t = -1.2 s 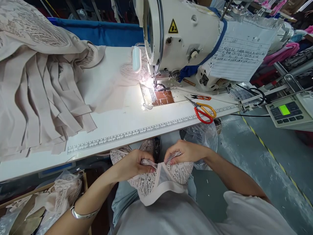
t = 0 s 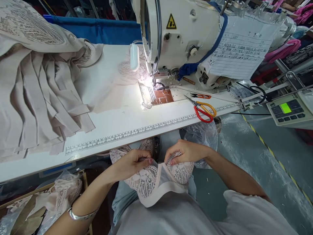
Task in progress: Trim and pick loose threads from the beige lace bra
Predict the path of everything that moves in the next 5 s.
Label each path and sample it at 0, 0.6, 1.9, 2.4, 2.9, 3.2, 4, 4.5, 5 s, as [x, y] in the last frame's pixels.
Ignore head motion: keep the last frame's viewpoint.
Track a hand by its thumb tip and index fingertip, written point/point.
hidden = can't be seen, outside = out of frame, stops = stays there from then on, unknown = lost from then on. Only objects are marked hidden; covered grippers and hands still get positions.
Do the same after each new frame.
beige lace bra: [160, 178] [160, 178] [156, 166] [156, 168] [156, 169] [156, 167] [156, 167] [156, 168] [155, 169]
red and yellow handled scissors: [201, 110] [201, 110] [202, 109] [176, 153] [172, 162] [177, 151] [180, 153] [172, 160] [176, 159]
left hand: [156, 159]/[146, 168] [157, 163]/[150, 170] [160, 159]/[161, 162] [161, 159]/[164, 160] [160, 157]/[160, 161] [159, 158]/[160, 160] [160, 159]/[161, 160] [162, 158]/[161, 162] [160, 159]/[158, 163]
right hand: [169, 166]/[165, 166] [169, 167]/[165, 167] [207, 114]/[206, 108] [174, 155]/[178, 154] [176, 163]/[172, 161] [173, 157]/[174, 151] [172, 157]/[179, 150] [170, 163]/[169, 157] [174, 165]/[177, 155]

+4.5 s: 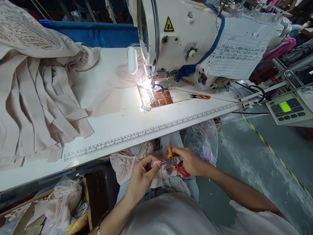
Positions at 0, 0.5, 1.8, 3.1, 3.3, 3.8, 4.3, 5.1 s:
red and yellow handled scissors: [174, 163] [178, 162] [178, 164] [179, 165] [178, 165] [179, 166] [179, 168] [177, 165]
left hand: [163, 161]/[163, 166] [161, 162]/[160, 166] [161, 166]/[159, 168] [161, 167]/[160, 170] [161, 167]/[160, 170] [160, 166]/[159, 171] [162, 168]/[159, 173] [163, 169]/[161, 171]
right hand: [171, 166]/[170, 160] [176, 168]/[179, 158] [176, 168]/[184, 161] [179, 169]/[185, 163] [181, 165]/[185, 163] [181, 169]/[183, 163] [178, 175]/[184, 167] [172, 174]/[181, 163]

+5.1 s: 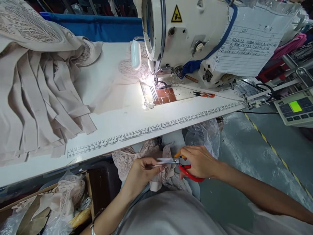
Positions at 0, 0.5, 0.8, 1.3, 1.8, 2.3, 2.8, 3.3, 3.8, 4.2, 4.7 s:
beige lace bra: [159, 176] [165, 173] [162, 177] [163, 177] [163, 177] [166, 176] [164, 182] [165, 176] [160, 183] [160, 180] [166, 183]
red and yellow handled scissors: [180, 164] [182, 157] [184, 155] [185, 156] [184, 158] [188, 156] [189, 154] [201, 108] stops
left hand: [165, 167]/[163, 170] [167, 171]/[162, 170] [159, 161]/[157, 170] [164, 169]/[159, 172] [165, 164]/[162, 171] [166, 171]/[159, 175] [161, 173]/[157, 182] [163, 173]/[161, 180] [157, 169]/[152, 175] [149, 164]/[149, 169] [157, 161]/[146, 167]
right hand: [174, 172]/[184, 161] [170, 163]/[178, 157] [174, 163]/[180, 156] [174, 162]/[182, 156] [175, 163]/[181, 158] [179, 160]/[185, 155] [180, 155]/[185, 150] [204, 110]/[204, 105] unknown

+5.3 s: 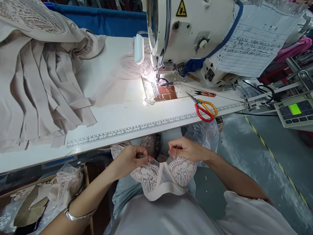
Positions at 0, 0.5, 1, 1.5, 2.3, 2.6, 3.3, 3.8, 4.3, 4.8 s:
beige lace bra: [162, 176] [165, 170] [163, 180] stops
left hand: [154, 157]/[144, 163] [142, 146]/[140, 155] [146, 141]/[137, 156] [147, 141]/[135, 157] [154, 153]/[144, 169] [155, 152]/[147, 169] [156, 155]/[149, 169] stops

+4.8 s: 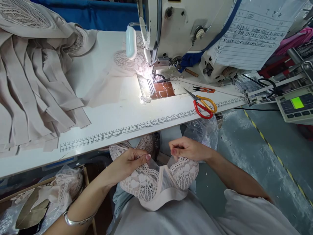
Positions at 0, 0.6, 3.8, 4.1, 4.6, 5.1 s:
beige lace bra: [162, 180] [162, 180] [147, 162] [151, 158] [152, 159] [151, 167]
red and yellow handled scissors: [202, 105] [202, 105] [202, 105] [202, 105] [200, 102] [181, 153]
left hand: [153, 156]/[149, 170] [154, 158]/[152, 170] [160, 160]/[153, 167] [159, 159]/[154, 168] [158, 158]/[160, 161] [159, 158]/[162, 160]

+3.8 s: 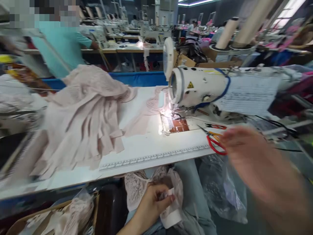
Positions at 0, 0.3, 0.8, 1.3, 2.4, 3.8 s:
beige lace bra: [165, 195] [168, 190] [170, 192] [170, 200] [168, 198] [170, 200]
red and yellow handled scissors: [213, 140] [213, 140] [214, 137] [199, 190] [198, 200] [218, 143]
left hand: [178, 194]/[170, 203] [177, 193]/[171, 204] [176, 192]/[177, 197] [177, 191]/[180, 195] [176, 191]/[177, 200] [177, 193]/[176, 199]

